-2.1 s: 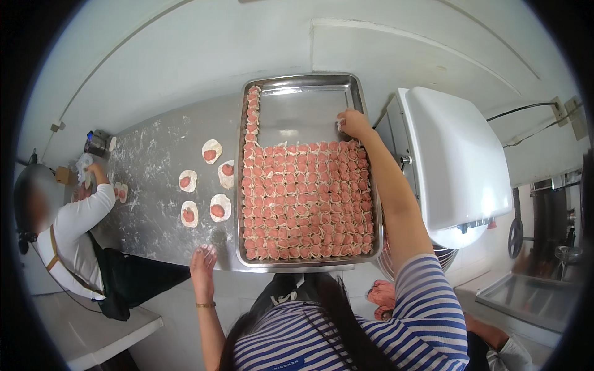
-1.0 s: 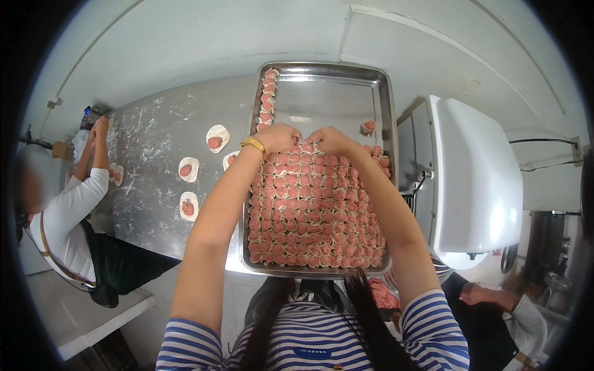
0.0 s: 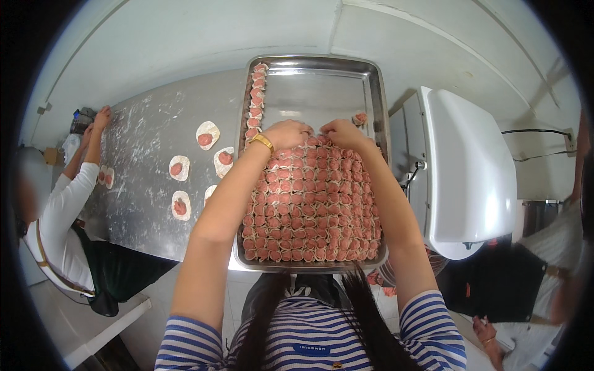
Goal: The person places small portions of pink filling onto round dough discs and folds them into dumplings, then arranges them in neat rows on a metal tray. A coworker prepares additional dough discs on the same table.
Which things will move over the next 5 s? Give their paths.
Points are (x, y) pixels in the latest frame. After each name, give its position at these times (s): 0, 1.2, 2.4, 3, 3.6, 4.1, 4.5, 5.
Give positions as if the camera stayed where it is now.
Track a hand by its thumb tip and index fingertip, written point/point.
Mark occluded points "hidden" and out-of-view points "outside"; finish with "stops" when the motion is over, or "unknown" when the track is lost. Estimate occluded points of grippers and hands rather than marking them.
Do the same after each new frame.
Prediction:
folded dumpling with pink filling: (359, 119) (359, 119) (358, 121) (368, 134) (374, 137) (372, 133) stops
left hand: (305, 136)/(311, 131) (334, 135)/(341, 130) (340, 141)/(344, 134) (242, 189)/(253, 168) (202, 226)/(201, 202) (198, 251)/(197, 230) (201, 252)/(199, 231) (204, 248)/(202, 229)
right hand: (331, 135)/(322, 131) (357, 139)/(355, 132) (364, 125)/(359, 119) (372, 132)/(368, 131) (377, 134)/(376, 132) (377, 137)/(370, 130) (376, 136)/(371, 132) (379, 131)/(369, 129)

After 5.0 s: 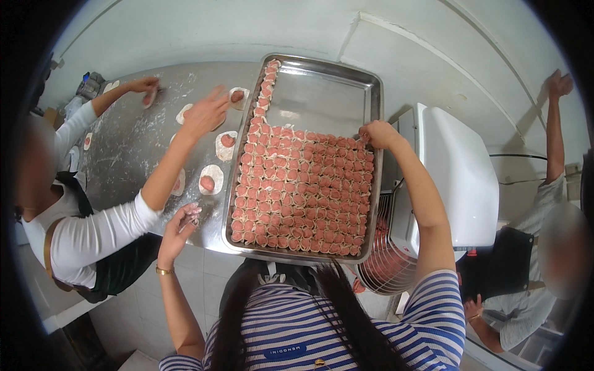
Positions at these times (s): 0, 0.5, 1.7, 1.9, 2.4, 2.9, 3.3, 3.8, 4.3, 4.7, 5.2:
dough wrapper with pink filling: (178, 183) (178, 183) (178, 183) (178, 183) (178, 183) (178, 183) (178, 183) (179, 179) (185, 183) (182, 199) (179, 201)
left hand: (194, 225)/(195, 206) (192, 223)/(193, 204) (181, 232)/(181, 215) (181, 237)/(180, 222) (186, 238)/(185, 224) (185, 240)/(184, 229) (184, 222)/(181, 216) (178, 186)/(173, 184) (179, 185)/(177, 181) (178, 199)/(178, 190) (179, 205)/(179, 195)
right hand: (374, 139)/(366, 136) (374, 143)/(363, 139) (370, 146)/(365, 142) (376, 135)/(368, 129) (370, 143)/(362, 136) (354, 128)/(351, 124) (274, 141)/(272, 137) (218, 186)/(211, 181) (204, 179)/(205, 175) (197, 193)/(197, 188) (194, 202)/(193, 194)

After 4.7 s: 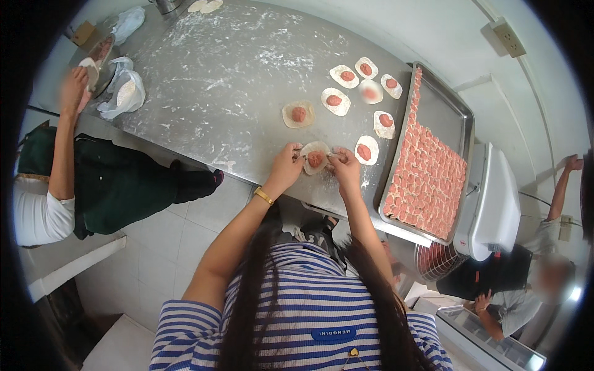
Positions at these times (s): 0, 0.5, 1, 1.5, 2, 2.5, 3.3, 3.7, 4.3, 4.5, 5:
dough wrapper with pink filling: (316, 159) (315, 160) (321, 161) (323, 176) (321, 178) (318, 178) (325, 184) (326, 185) (325, 183) (325, 182) (320, 179)
left hand: (299, 157)/(298, 147) (304, 164)/(305, 153) (310, 165)/(309, 158) (310, 177)/(307, 173) (310, 181)/(311, 169) (314, 184)/(309, 176) (317, 192)/(317, 178) (322, 191)/(317, 180) (318, 188)/(315, 179) (316, 187)/(317, 179) (307, 174)/(311, 172)
right hand: (331, 157)/(331, 152) (325, 165)/(324, 156) (327, 170)/(329, 157) (330, 179)/(328, 163) (331, 183)/(331, 170) (328, 182)/(325, 169) (329, 189)/(325, 181) (331, 191)/(328, 181) (331, 192)/(327, 176) (324, 191)/(321, 177) (318, 186)/(316, 175)

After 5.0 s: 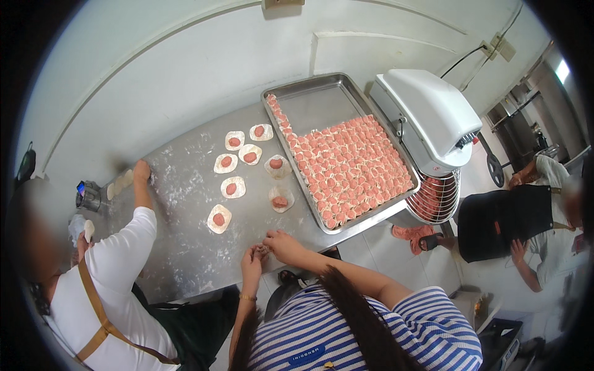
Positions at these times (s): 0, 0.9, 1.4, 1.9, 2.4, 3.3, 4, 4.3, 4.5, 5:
dough wrapper with pink filling: (261, 250) (283, 178) (296, 139) (290, 135) (291, 136) (292, 137) (289, 139) (291, 199) (288, 208) (285, 216)
left hand: (260, 249)/(262, 245) (284, 214)/(289, 204) (264, 228)/(270, 218) (255, 294)/(261, 282) (258, 286)/(266, 275) (262, 281)/(269, 271) (273, 241)/(281, 230) (277, 206)/(284, 192) (277, 208)/(283, 195) (274, 218)/(282, 205)
right hand: (274, 251)/(265, 245) (298, 213)/(290, 208) (302, 144)/(292, 136) (293, 135)/(285, 133) (295, 136)/(286, 134) (298, 137)/(288, 134) (294, 142)/(286, 136) (299, 189)/(279, 184) (301, 131)/(289, 129) (309, 133)/(298, 135)

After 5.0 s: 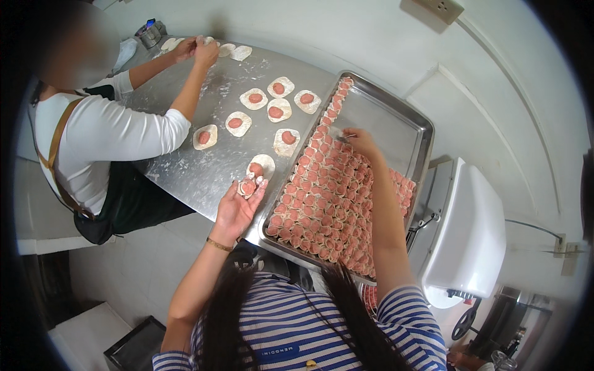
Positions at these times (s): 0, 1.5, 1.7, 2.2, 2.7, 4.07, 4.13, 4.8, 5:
dough wrapper with pink filling: (247, 187) (243, 190) (244, 190) (282, 171) (331, 136) (339, 131) stops
left hand: (235, 180)/(255, 177) (232, 183)/(248, 180) (234, 183)/(250, 180) (270, 168)/(284, 165) (261, 167)/(284, 166) (210, 188)/(231, 186) (207, 188)/(227, 186) (196, 194)/(215, 190) (197, 194)/(216, 191)
right hand: (350, 143)/(341, 135) (400, 172)/(398, 172) (402, 172)/(401, 169) (288, 186)/(282, 161) (327, 144)/(328, 130) (340, 134)/(334, 126) (340, 132)/(336, 124) (346, 138)/(337, 127) (345, 138)/(337, 129)

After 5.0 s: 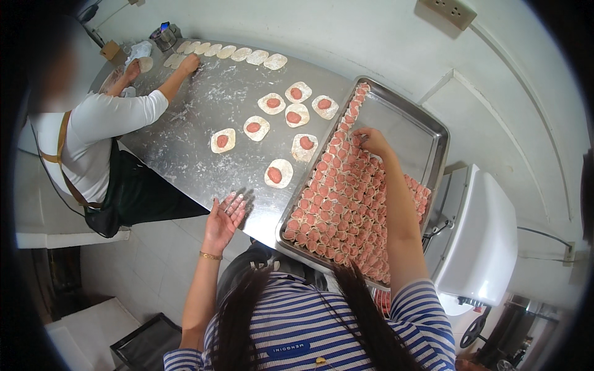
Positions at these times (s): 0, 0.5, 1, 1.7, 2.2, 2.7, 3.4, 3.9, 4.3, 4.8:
dough wrapper with pink filling: (223, 141) (223, 141) (223, 141) (229, 142) (229, 152) (237, 175) (224, 173) (228, 183) (231, 184) (232, 185)
left hand: (216, 197)/(234, 194) (216, 197)/(235, 195) (215, 187)/(227, 186) (221, 146)/(217, 143) (221, 150)/(230, 148) (228, 175)/(234, 169) (227, 178)/(225, 174) (229, 187)/(225, 183) (232, 191)/(231, 179) (237, 193)/(234, 186)
right hand: (362, 144)/(354, 135) (357, 143)/(350, 132) (360, 145)/(350, 135) (271, 170)/(263, 160) (247, 158)/(247, 153) (251, 174)/(250, 169) (238, 180)/(238, 172) (242, 188)/(242, 176) (246, 187)/(240, 174) (245, 190)/(242, 180)

